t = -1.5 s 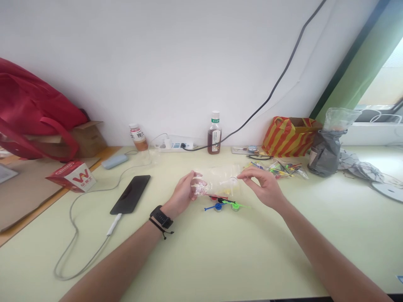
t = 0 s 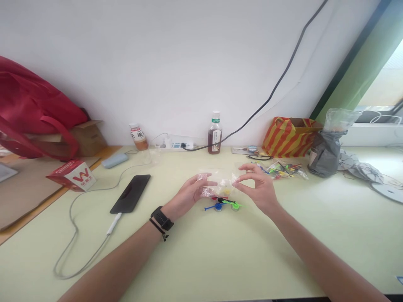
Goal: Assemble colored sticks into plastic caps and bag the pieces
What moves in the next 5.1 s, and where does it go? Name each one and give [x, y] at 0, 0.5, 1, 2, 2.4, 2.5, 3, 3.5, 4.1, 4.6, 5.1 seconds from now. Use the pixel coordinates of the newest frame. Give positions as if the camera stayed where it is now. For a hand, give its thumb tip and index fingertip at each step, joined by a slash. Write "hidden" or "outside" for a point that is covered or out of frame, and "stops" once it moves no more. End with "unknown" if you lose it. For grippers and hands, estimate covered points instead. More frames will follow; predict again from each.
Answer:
clear plastic bag: [218, 185] [220, 192] [219, 222] hidden hidden hidden hidden hidden hidden hidden hidden
yellow stick with cap: hidden [224, 191] [223, 192] [242, 174] [231, 150] [216, 146] [205, 157] [202, 180] [201, 181] [204, 182] hidden
white stick with cap: hidden hidden [219, 199] [193, 179] [193, 181] [192, 181] [194, 181] [198, 181] [197, 180] [199, 186] [198, 184]
red stick with cap: [215, 198] [215, 198] [215, 198] [215, 198] [215, 198] [215, 198] [215, 198] [215, 198] [212, 191] [216, 144] [197, 157]
black stick with cap: [221, 200] [221, 200] [221, 200] [221, 200] [221, 200] [221, 200] [221, 200] [221, 200] [222, 194] [215, 156] [197, 168]
left hand: [208, 177]/[213, 176] [222, 198]/[224, 199] [222, 205]/[226, 209] [206, 181]/[201, 171] [206, 181]/[202, 175] [206, 181]/[202, 175] [204, 181]/[201, 177] [206, 183]/[205, 179] [206, 185]/[202, 176] [209, 191]/[206, 180] [207, 187]/[201, 185]
right hand: [234, 183]/[237, 183] [236, 182]/[237, 184] [227, 197]/[224, 197] [240, 180]/[240, 183] [231, 150]/[234, 150] [218, 146]/[222, 148] [210, 152]/[207, 152] [222, 167]/[222, 170] [217, 195]/[213, 194] [216, 150]/[217, 145] [198, 161]/[198, 159]

